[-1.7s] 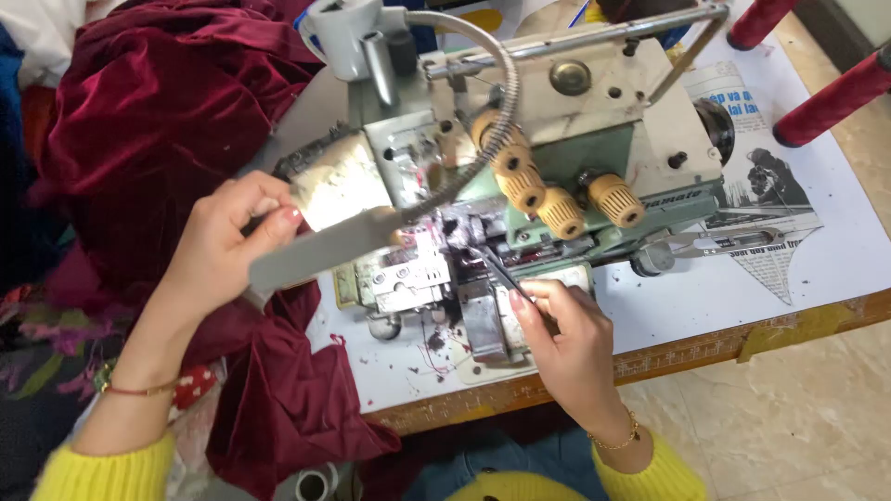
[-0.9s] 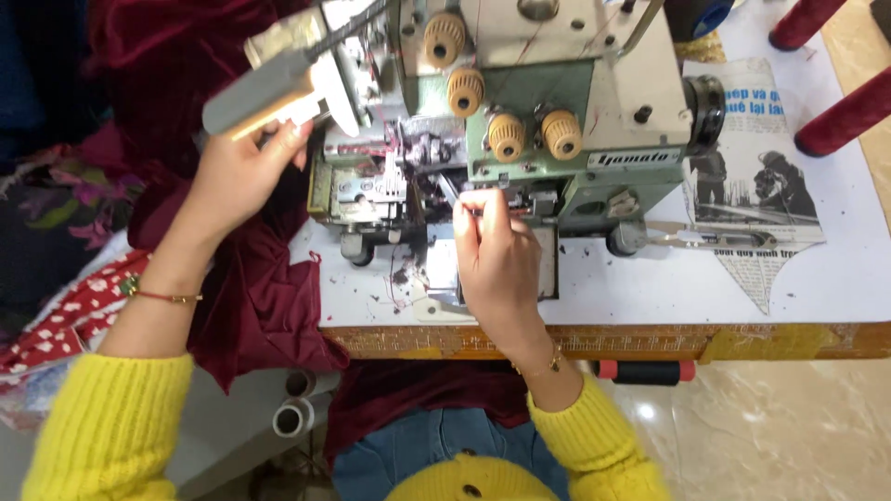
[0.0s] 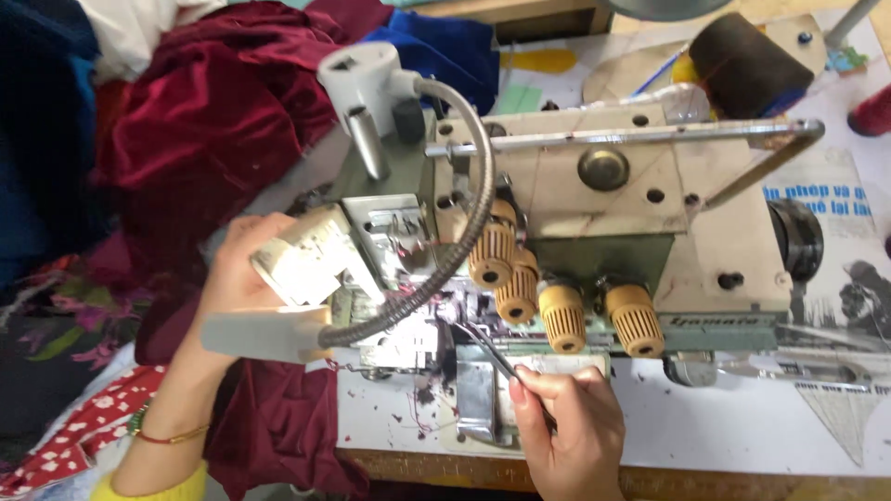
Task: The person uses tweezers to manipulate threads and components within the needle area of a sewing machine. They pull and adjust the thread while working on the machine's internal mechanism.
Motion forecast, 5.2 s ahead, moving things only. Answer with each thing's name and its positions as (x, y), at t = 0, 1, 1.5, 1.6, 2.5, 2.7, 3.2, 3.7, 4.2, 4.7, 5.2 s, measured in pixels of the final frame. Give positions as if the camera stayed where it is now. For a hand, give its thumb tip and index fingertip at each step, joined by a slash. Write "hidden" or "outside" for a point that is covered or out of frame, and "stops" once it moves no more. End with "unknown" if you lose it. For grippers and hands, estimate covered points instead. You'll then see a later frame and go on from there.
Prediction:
metal tweezers: (504, 366) (501, 341) (522, 322) (526, 322) (599, 403) (540, 420) (536, 358) (557, 359) hidden hidden hidden
thin sewing needle: hidden hidden (345, 207) (349, 206) (322, 231) (328, 232) (330, 231) (331, 232) (324, 236) stops
left hand: (323, 288)/(306, 244) (332, 277)/(300, 254) (327, 209)/(313, 225) (334, 207)/(320, 219) (310, 230)/(303, 241) (316, 228)/(306, 241) (319, 229)/(313, 236) (323, 231)/(314, 236) (313, 231)/(305, 245) stops
right hand: (517, 385)/(525, 378) (523, 365)/(513, 370) (531, 336)/(514, 352) (536, 339)/(520, 352) (607, 422)/(594, 421) (557, 446)/(555, 432) (521, 322)/(518, 358) (536, 332)/(538, 368) (524, 340)/(491, 346) (537, 322)/(548, 351) (487, 311)/(479, 298)

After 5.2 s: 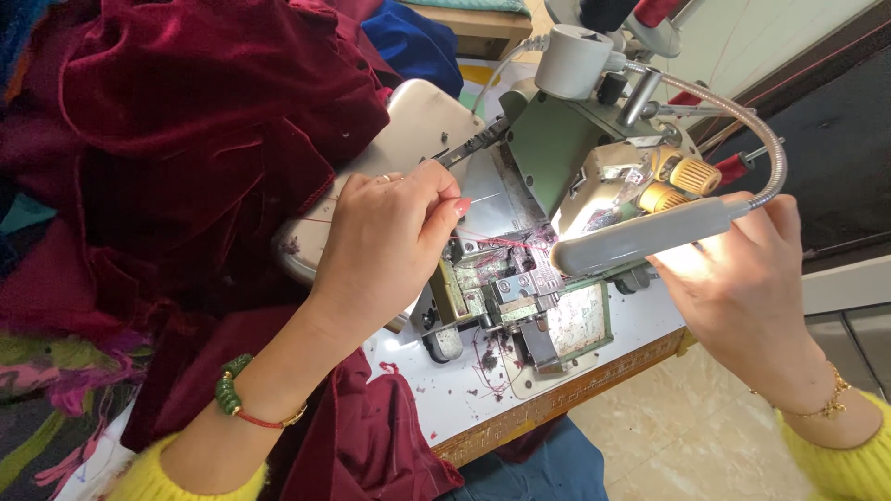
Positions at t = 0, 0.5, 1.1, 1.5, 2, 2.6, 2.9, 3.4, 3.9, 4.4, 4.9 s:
metal tweezers: hidden hidden hidden hidden hidden (607, 262) (614, 268) (627, 279) (605, 279) (580, 272) (599, 276)
right hand: (668, 219)/(644, 218) (661, 233)/(709, 281) (646, 244)/(637, 258) (644, 247)/(650, 265) (646, 252)/(616, 260) (640, 253)/(639, 265) (670, 239)/(671, 305) (651, 284)/(659, 277) (615, 288)/(601, 291) (592, 281)/(587, 278) (609, 290)/(602, 297)

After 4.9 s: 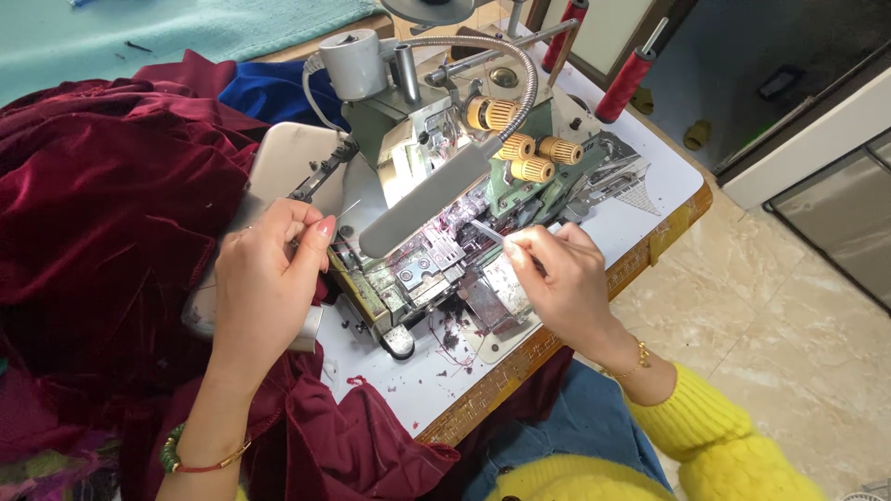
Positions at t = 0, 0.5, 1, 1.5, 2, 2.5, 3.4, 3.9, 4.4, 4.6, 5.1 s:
metal tweezers: (497, 238) (525, 252) (517, 285) (479, 253) (520, 296) (537, 252) (492, 236) (509, 235) (524, 300) (513, 274) (513, 219)
right hand: (510, 247)/(509, 256) (545, 260)/(534, 266) (531, 288)/(526, 283) (500, 263)/(502, 265) (533, 306)/(528, 291) (551, 255)/(550, 248) (498, 237)/(511, 258) (527, 243)/(543, 263) (536, 307)/(533, 318) (532, 279)/(528, 287) (525, 220)/(533, 233)

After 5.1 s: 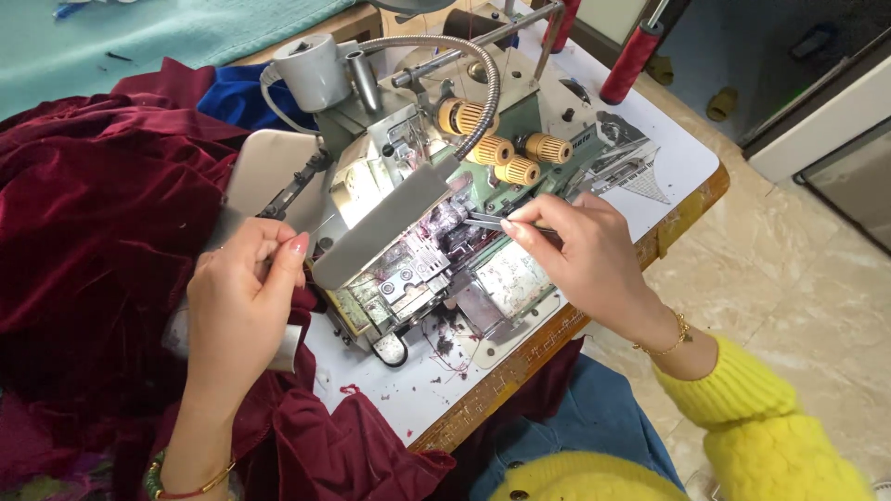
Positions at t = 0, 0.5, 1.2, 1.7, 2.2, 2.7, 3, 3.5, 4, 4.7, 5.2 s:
metal tweezers: (498, 224) (492, 224) (512, 261) (495, 307) (495, 288) (527, 314) (572, 288) (591, 267) (520, 253) (526, 253) (549, 248)
left hand: (299, 243)/(293, 254) (307, 243)/(302, 256) (306, 240)/(305, 252) (313, 238)/(304, 243) (307, 230)/(300, 240) (257, 223)/(273, 234) (323, 260)/(325, 278) (369, 267)/(351, 300) (374, 268)/(376, 272) (364, 280)/(379, 244) (373, 291)/(387, 325)
right hand: (510, 225)/(520, 238) (501, 224)/(529, 240) (530, 263)/(534, 273) (509, 316)/(503, 305) (510, 289)/(512, 283) (544, 315)/(533, 306) (592, 287)/(584, 275) (606, 272)/(598, 262) (539, 264)/(541, 267) (541, 255)/(533, 248) (560, 253)/(556, 245)

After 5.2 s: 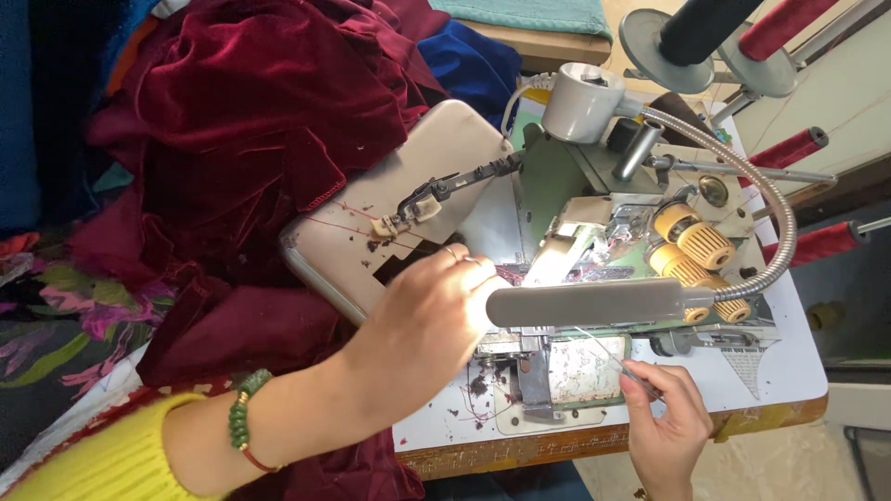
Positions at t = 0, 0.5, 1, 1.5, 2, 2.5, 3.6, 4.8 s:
metal tweezers: (620, 363) (631, 384) (641, 389) (636, 381) (637, 381) (631, 378) (622, 378) (620, 377)
left hand: (462, 306)/(454, 343) (498, 310)/(507, 318) (536, 314)/(526, 336) (523, 314)/(520, 302) (459, 310)/(522, 303) (510, 307)/(548, 299) (528, 306)/(529, 274) (570, 316)/(556, 299)
right hand: (628, 376)/(629, 366) (630, 385)/(632, 375) (641, 388)/(644, 380) (643, 388)/(647, 378) (639, 385)/(643, 377) (637, 383)/(639, 376) (628, 388)/(632, 378) (625, 386)/(628, 376)

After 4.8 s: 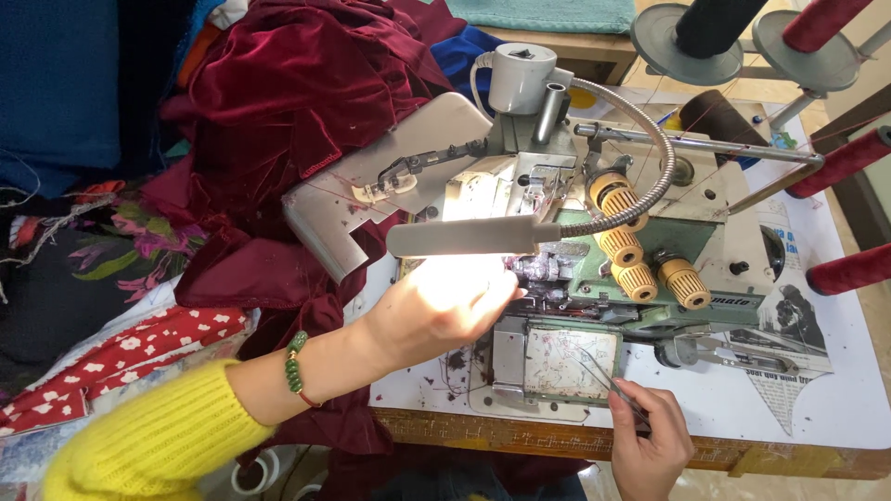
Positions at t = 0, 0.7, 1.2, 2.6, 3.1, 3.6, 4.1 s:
metal tweezers: (610, 383) (599, 373) (599, 374) (606, 370) (603, 371) (601, 368) (595, 371)
left hand: (519, 292)/(506, 274) (459, 287)/(440, 286) (488, 279)/(486, 255) (464, 274)/(489, 263) (478, 297)/(476, 301) (500, 289)/(504, 268) (495, 281)/(487, 282)

